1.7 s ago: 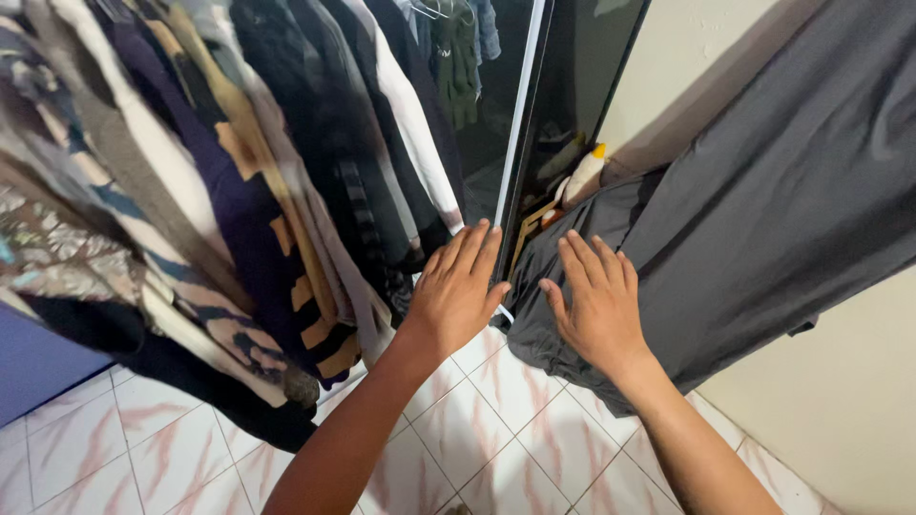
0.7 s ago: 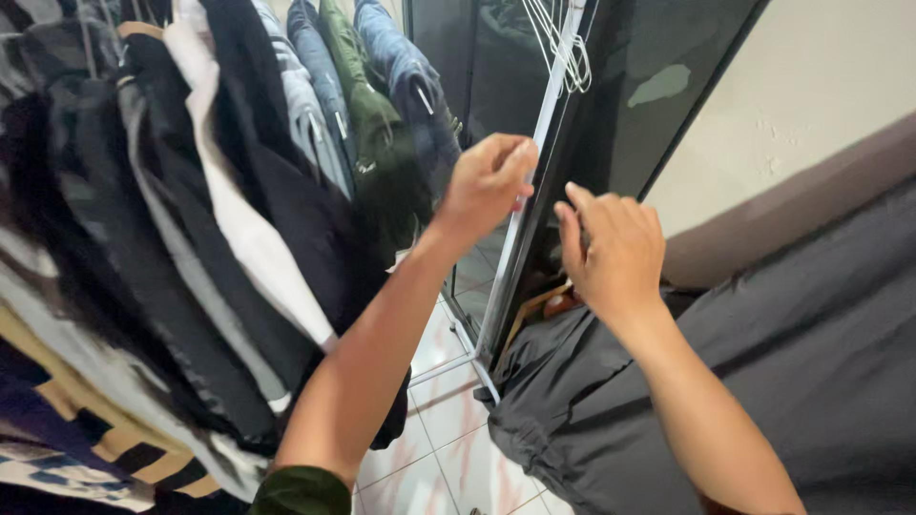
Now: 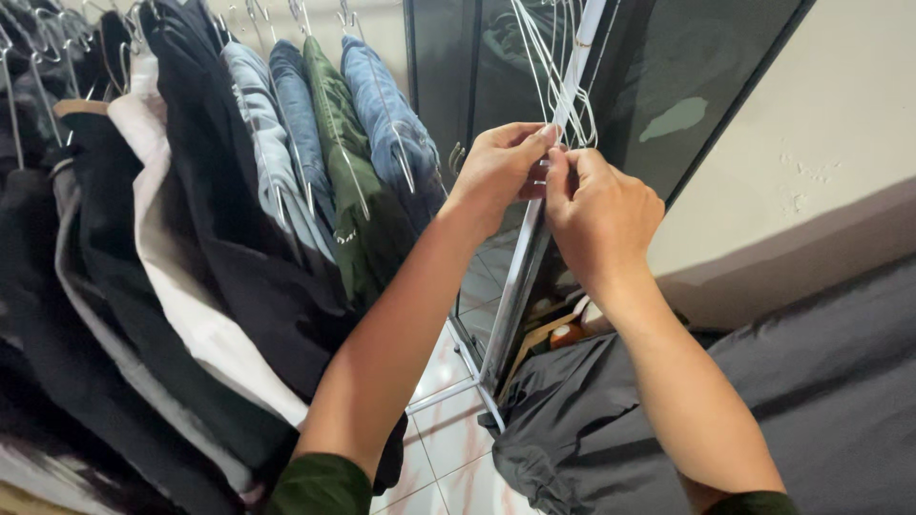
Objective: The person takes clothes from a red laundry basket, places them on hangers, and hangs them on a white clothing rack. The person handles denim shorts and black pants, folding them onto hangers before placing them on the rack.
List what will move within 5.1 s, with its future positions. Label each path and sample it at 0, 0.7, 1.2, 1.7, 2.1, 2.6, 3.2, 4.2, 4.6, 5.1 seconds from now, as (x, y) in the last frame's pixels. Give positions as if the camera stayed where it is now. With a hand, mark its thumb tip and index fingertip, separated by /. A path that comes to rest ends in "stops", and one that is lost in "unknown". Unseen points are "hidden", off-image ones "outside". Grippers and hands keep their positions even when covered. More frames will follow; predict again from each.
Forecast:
white wire hanger: (544, 79) (554, 75) (557, 73) (588, 153) (619, 317) (642, 498) outside outside hidden hidden
left hand: (550, 130)/(560, 137) (563, 124)/(568, 126) (557, 100)/(571, 99) (544, 140)/(563, 136) (516, 241)/(541, 250) (579, 400)/(591, 424) outside outside outside outside
right hand: (553, 153)/(565, 167) (563, 151)/(572, 172) (593, 146)/(594, 153) (680, 266)/(678, 272) (755, 462)/(744, 467) outside outside unknown

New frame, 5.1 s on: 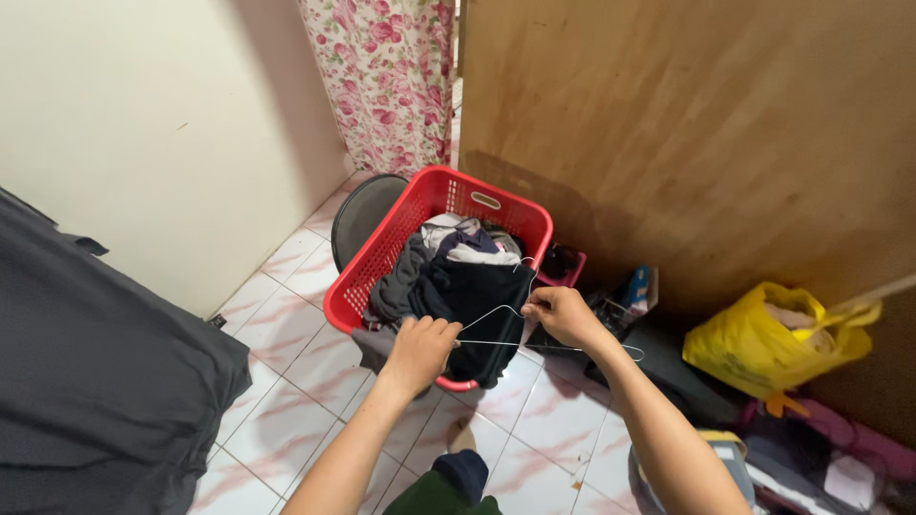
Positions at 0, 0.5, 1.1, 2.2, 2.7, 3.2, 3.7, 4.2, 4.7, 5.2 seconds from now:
white wire hanger: (518, 323) (502, 217) (461, 166) (453, 187) (445, 182) (432, 191) (465, 205) (498, 182) stops
black shorts: (475, 308) (475, 308) (475, 308) (476, 287) (469, 275) (468, 255) (470, 264) (469, 260) (476, 265) (471, 258)
left hand: (454, 346)/(457, 330) (457, 259)/(452, 247) (418, 247)/(391, 241) (427, 272)/(415, 294) (423, 263)/(417, 254) (435, 248)/(434, 242) (435, 258)/(433, 256) (440, 255)/(437, 249) (450, 249)/(447, 248) (435, 271)/(415, 252)
right hand: (523, 309)/(528, 313) (499, 227)/(505, 228) (467, 172)/(472, 171) (467, 196)/(470, 199) (458, 193)/(459, 194) (458, 228)/(439, 219) (456, 220)/(453, 211) (454, 235)/(429, 223) (454, 238)/(444, 246) (450, 225)/(446, 224)

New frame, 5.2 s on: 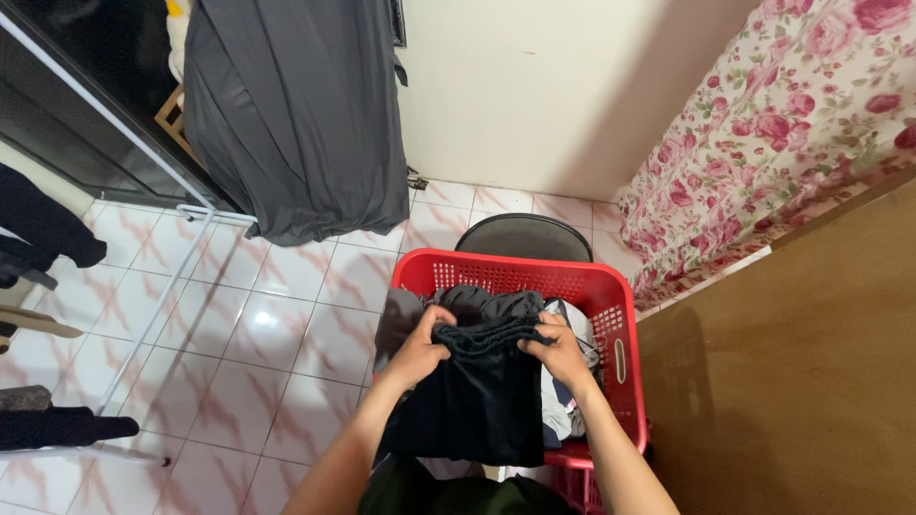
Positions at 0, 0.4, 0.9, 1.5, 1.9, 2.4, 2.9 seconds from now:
white wire hanger: (587, 365) (587, 365) (587, 365) (587, 365) (587, 365) (587, 365) (568, 368)
black shorts: (475, 393) (475, 403) (471, 425) (470, 439) (471, 414) (475, 417) (472, 425)
left hand: (447, 357)/(455, 325) (446, 370)/(452, 350) (441, 380)/(430, 379) (436, 381)/(437, 367) (454, 351)/(447, 338) (455, 363)/(447, 356) (452, 377)/(445, 372)
right hand: (522, 348)/(521, 342) (539, 358)/(538, 352) (549, 393)/(553, 386) (537, 408)/(542, 391) (519, 370)/(532, 354) (512, 378)/(524, 361) (557, 353)/(581, 356)

